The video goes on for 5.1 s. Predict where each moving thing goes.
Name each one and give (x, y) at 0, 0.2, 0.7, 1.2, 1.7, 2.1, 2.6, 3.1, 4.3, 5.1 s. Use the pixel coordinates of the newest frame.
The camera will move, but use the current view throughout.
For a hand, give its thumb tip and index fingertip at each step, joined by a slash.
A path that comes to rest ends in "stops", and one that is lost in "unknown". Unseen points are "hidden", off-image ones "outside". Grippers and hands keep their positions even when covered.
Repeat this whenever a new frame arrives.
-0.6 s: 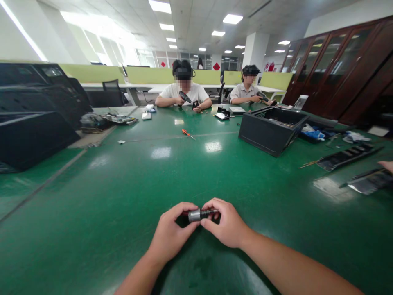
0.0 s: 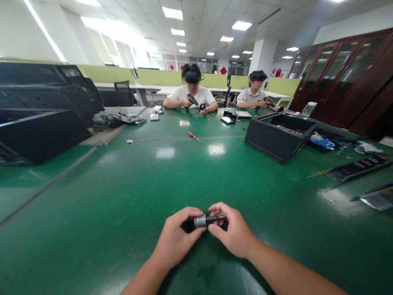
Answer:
right hand: (212, 228)/(208, 216) (211, 226)/(208, 223) (210, 225)/(207, 224) (210, 225)/(208, 225) (210, 223)/(207, 225) (211, 224)/(207, 224) (212, 224)/(208, 223) (212, 223)/(209, 223) (212, 220)/(211, 221) (213, 219)/(211, 220)

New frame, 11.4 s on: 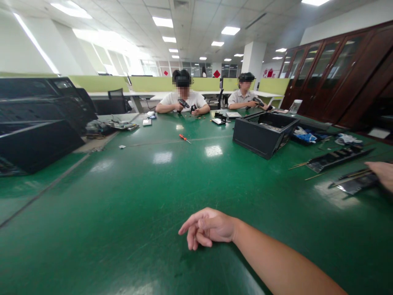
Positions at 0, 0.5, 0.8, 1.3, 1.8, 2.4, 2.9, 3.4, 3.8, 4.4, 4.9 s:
metal solenoid valve with black stem: hidden (157, 225) (194, 207) (192, 212) stops
right hand: (199, 226)/(182, 235) (197, 218)/(193, 204) (198, 216)/(194, 204) (198, 217)/(195, 209) (195, 217)/(196, 215) (195, 217)/(197, 215) (195, 217)/(198, 215) (195, 216)/(198, 215) stops

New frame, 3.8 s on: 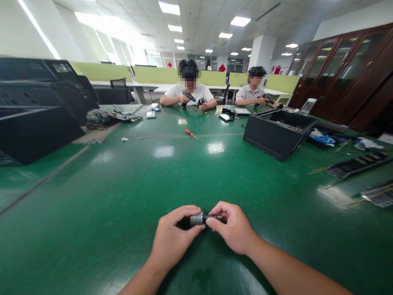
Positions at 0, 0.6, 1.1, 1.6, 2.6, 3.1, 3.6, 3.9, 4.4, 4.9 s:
left hand: (200, 224)/(200, 215) (200, 224)/(199, 213) (200, 223)/(200, 212) (200, 222)/(200, 211) (199, 220)/(197, 210) (198, 221)/(197, 210) (198, 220)/(197, 209) (198, 220)/(196, 210) (197, 220)/(195, 208) (196, 218)/(194, 207)
right hand: (207, 221)/(210, 221) (208, 221)/(210, 219) (208, 220)/(210, 219) (208, 219)/(211, 217) (207, 217)/(211, 217) (209, 217)/(212, 215) (208, 216)/(213, 216) (209, 215)/(213, 215) (209, 214)/(213, 214) (210, 216)/(214, 212)

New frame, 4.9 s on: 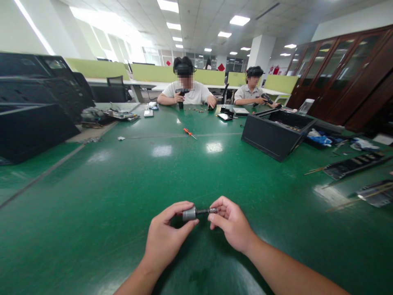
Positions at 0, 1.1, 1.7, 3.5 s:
right hand: (208, 216)/(212, 212) (211, 214)/(215, 213) (212, 214)/(216, 212) (214, 199)/(215, 214)

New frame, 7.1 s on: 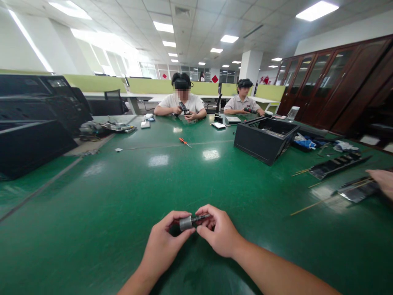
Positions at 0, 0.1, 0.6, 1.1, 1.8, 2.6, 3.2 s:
right hand: (200, 231)/(195, 218) (199, 230)/(194, 219) (198, 229)/(194, 226) stops

